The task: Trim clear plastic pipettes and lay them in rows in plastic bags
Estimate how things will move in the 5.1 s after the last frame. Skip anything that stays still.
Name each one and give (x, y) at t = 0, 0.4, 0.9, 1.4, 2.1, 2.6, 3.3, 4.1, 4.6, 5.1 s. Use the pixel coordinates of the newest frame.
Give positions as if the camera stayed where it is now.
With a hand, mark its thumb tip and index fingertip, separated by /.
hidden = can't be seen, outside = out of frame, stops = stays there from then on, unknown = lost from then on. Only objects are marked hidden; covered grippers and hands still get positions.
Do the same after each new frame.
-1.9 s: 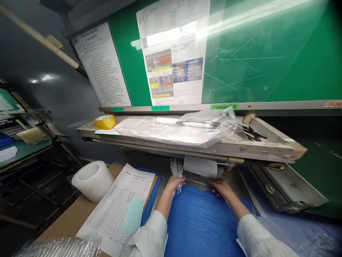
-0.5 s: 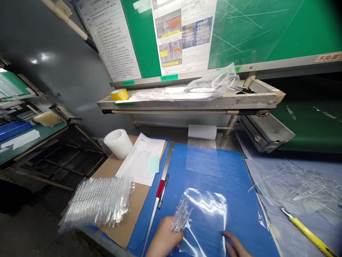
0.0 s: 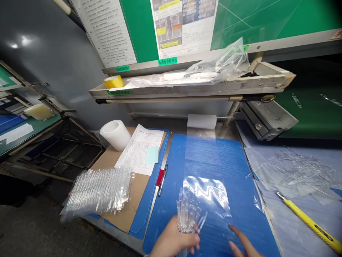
bunch of clear plastic pipettes: (189, 216) (194, 223) (171, 208) (174, 210) (184, 218) (164, 206) (195, 226) (194, 220) (165, 199) (188, 213)
clear plastic pipette: hidden (217, 247) (207, 232) stops
clear plastic pipette: hidden hidden hidden hidden (210, 245) (207, 226) hidden hidden (206, 228) (206, 228)
clear plastic pipette: hidden hidden hidden hidden hidden hidden (212, 232) (208, 227) (205, 223) (205, 223)
clear plastic pipette: hidden hidden hidden hidden hidden hidden hidden (209, 228) (205, 220) hidden
left hand: (202, 239)/(198, 231) (211, 246)/(207, 246) (184, 214)/(182, 212) (188, 219)/(183, 219) (198, 228)/(193, 232) (179, 211)/(174, 208) (204, 245)/(200, 241) (206, 237)/(201, 238) (179, 207)/(176, 204) (198, 225)/(195, 226)

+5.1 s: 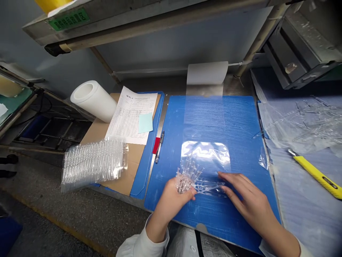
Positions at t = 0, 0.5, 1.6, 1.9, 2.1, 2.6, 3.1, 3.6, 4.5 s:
bunch of clear plastic pipettes: (186, 178) (171, 170) (179, 173) (165, 167) (173, 169) (173, 165) (170, 164) (193, 173) (165, 157)
clear plastic pipette: hidden (205, 187) (204, 178) stops
clear plastic pipette: hidden hidden (205, 188) (204, 172) stops
clear plastic pipette: hidden hidden hidden hidden hidden (199, 185) (203, 167) stops
left hand: (197, 189)/(194, 190) (184, 175)/(182, 177) (188, 177)/(187, 176) (177, 170)/(174, 168) (187, 178)/(183, 173) (186, 169)/(183, 169) (182, 169)/(181, 168) (203, 184)/(198, 182) (175, 160)/(174, 162)
right hand: (225, 187)/(217, 177) (231, 190)/(221, 185) (227, 189)/(218, 187) (226, 176)/(221, 174) (223, 177)/(219, 172) (223, 183)/(216, 182) (223, 171)/(220, 170) (221, 169)/(217, 166) (225, 171)/(220, 170)

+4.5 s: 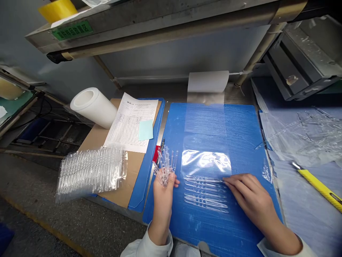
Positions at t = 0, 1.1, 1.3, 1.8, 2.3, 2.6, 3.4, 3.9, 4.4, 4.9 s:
bunch of clear plastic pipettes: (166, 168) (182, 164) (177, 158) (174, 158) (195, 168) (170, 155) (181, 164) (190, 164) (161, 150) (188, 161)
left hand: (176, 172)/(175, 174) (186, 168)/(186, 171) (183, 164)/(185, 167) (184, 162)/(182, 162) (198, 176)/(200, 178) (180, 158)/(180, 159) (190, 163)/(192, 167) (197, 171)/(196, 171) (173, 152)/(173, 154) (195, 166)/(195, 168)
right hand: (228, 185)/(222, 184) (225, 178)/(220, 179) (228, 184)/(221, 181) (227, 176)/(221, 175) (223, 178)/(217, 177) (227, 172)/(222, 172) (224, 170)/(220, 172) (223, 167)/(218, 158) (223, 165)/(218, 166) (220, 163)/(214, 155)

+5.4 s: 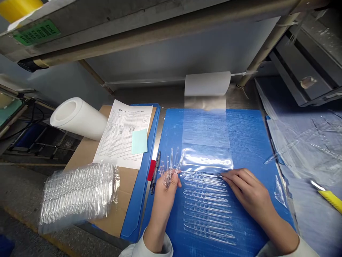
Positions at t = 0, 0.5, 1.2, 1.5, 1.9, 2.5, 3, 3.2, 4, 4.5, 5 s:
bunch of clear plastic pipettes: (169, 171) (194, 182) (173, 162) (170, 159) (185, 167) (177, 157) (174, 155) (186, 160) (172, 154) (187, 166) (170, 156)
left hand: (176, 172)/(182, 176) (198, 188)/(198, 204) (183, 163)/(186, 170) (178, 159)/(180, 164) (193, 171)/(195, 173) (192, 160)/(191, 166) (184, 156)/(186, 158) (193, 163)/(196, 170) (182, 154)/(181, 158) (199, 169)/(201, 175) (181, 155)/(182, 157)
right hand: (226, 178)/(220, 177) (224, 182)/(219, 177) (225, 179)/(219, 176) (225, 173)/(221, 172) (223, 172)/(217, 161) (223, 172)/(219, 172) (223, 169)/(219, 166) (222, 167)/(216, 158) (225, 165)/(219, 164) (225, 168)/(216, 164) (224, 161)/(220, 160)

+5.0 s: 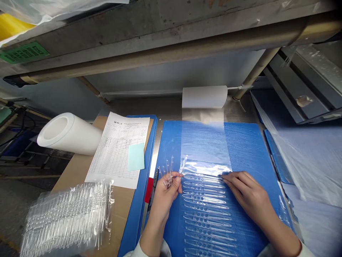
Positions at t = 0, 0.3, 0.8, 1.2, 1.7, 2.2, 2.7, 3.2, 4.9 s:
bunch of clear plastic pipettes: (169, 176) (190, 189) (166, 174) (173, 178) (188, 187) (172, 174) (192, 193) (166, 180) hidden
left hand: (180, 176)/(182, 176) (198, 192)/(202, 198) (176, 171)/(178, 172) (184, 176)/(188, 180) (195, 181)/(198, 188) (183, 176)/(185, 180) (196, 189)/(201, 198) (176, 174)/(179, 176) (184, 186)/(198, 168)
right hand: (226, 182)/(221, 179) (225, 190)/(216, 182) (232, 180)/(227, 177) (227, 177)/(223, 173) (224, 189)/(217, 188) (227, 172)/(222, 170) (221, 188)/(212, 186) (229, 167)/(224, 167) (329, 200)/(320, 183)

